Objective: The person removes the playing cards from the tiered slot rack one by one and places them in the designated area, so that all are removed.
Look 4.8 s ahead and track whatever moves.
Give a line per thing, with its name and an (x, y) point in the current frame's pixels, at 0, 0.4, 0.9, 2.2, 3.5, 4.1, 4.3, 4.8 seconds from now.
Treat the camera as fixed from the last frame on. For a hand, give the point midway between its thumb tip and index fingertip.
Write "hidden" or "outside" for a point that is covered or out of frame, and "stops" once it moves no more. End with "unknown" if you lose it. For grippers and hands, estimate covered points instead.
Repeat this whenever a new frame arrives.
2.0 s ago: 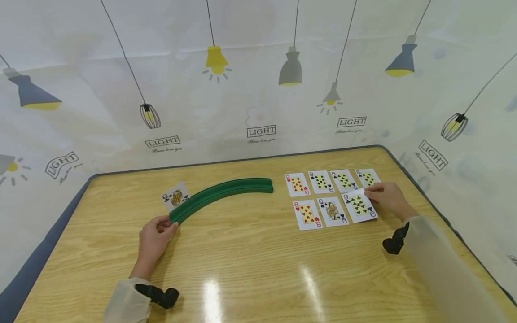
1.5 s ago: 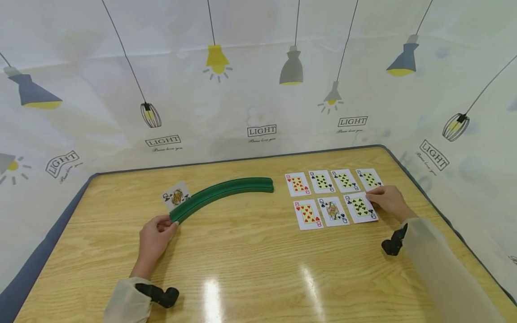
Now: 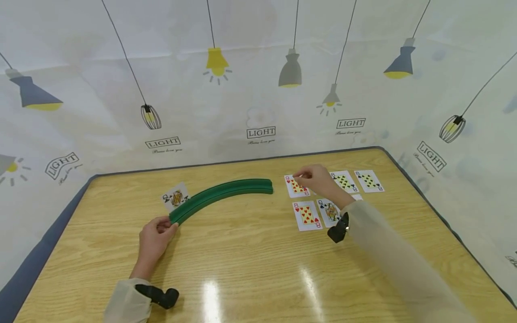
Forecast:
queen of clubs card: (177, 198) (177, 198) (177, 198) (176, 198) (184, 191) (217, 185) (233, 181) (267, 177)
right hand: (293, 177) (260, 181) (232, 183) (187, 181) (193, 177) (225, 170) (241, 168) (274, 163)

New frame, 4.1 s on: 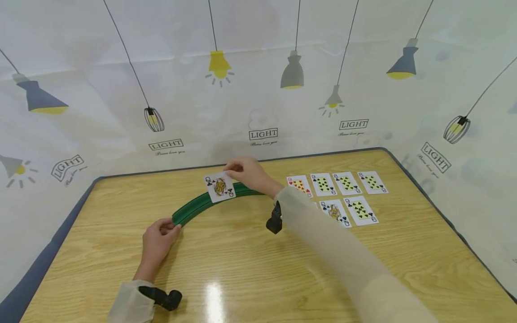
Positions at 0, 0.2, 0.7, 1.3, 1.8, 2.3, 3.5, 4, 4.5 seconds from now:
queen of clubs card: (220, 187) (236, 183) (270, 178) (324, 173) (370, 181) (391, 195) (388, 208) stops
left hand: (182, 220) (182, 220) (182, 220) (182, 220) (182, 220) (182, 219) (182, 219) (182, 219) (154, 192)
right hand: (227, 172) (243, 170) (276, 165) (329, 160) (371, 163) (385, 175) (384, 191) (388, 190) (372, 160)

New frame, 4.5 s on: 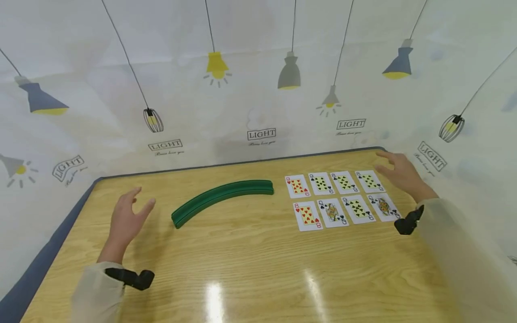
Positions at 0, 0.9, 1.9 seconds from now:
left hand: (153, 191) (144, 182) (160, 218)
right hand: (369, 159) (331, 147) (378, 188)

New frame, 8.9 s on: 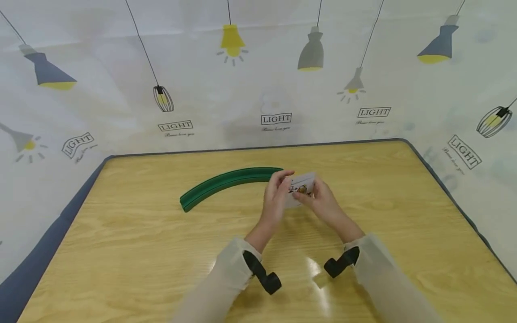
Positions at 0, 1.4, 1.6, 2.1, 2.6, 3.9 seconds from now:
green curved card rack: (229, 179) (229, 179) (230, 177) (287, 188) stops
queen of clubs card: (301, 190) (240, 199) (198, 205) (272, 213) (350, 177) (334, 174)
nine of clubs card: hidden hidden hidden (259, 195) (274, 198) (291, 210)
left hand: (291, 178) (245, 187) (216, 192) (274, 201) (288, 196) (288, 199)

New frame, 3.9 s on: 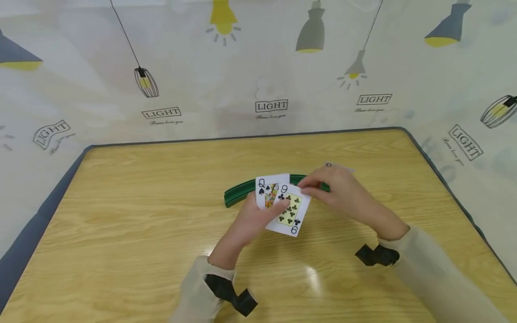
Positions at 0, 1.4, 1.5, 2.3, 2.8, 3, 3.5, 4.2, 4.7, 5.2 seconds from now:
nine of clubs card: (289, 210) (301, 169) stops
queen of spades card: (271, 192) (265, 211) (265, 206) (273, 164) (271, 171) stops
eight of hearts card: hidden (249, 195) (244, 195) (226, 203) (227, 204) (228, 205) (236, 179) (242, 173) stops
eight of spades card: hidden hidden hidden hidden hidden hidden (192, 195) (175, 202) (180, 203) (223, 222)
left hand: (285, 195) (265, 197) (261, 196) (238, 189) (235, 189) (233, 192) (216, 185) (193, 182) (196, 182) (232, 206)

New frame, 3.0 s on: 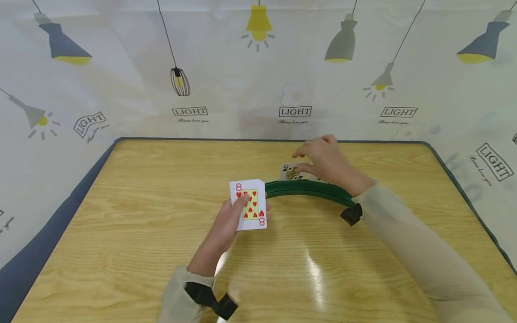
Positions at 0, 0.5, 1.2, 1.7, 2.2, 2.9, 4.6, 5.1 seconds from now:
eight of hearts card: (250, 205) (261, 179) stops
eight of spades card: hidden (224, 191) (208, 196) (212, 198) (252, 219) (359, 193) (351, 194) (351, 194)
eight of clubs card: hidden hidden hidden hidden (234, 202) (278, 229) (300, 238) (326, 181)
nine of spades card: hidden hidden hidden hidden hidden hidden (287, 217) (272, 222)
left hand: (256, 192) (241, 184) (219, 180) (222, 180) (255, 205) (292, 225) (301, 223) (286, 214)
right hand: (292, 164) (268, 169) (272, 166) (269, 171) (269, 189) (366, 192) (320, 219) (337, 184)

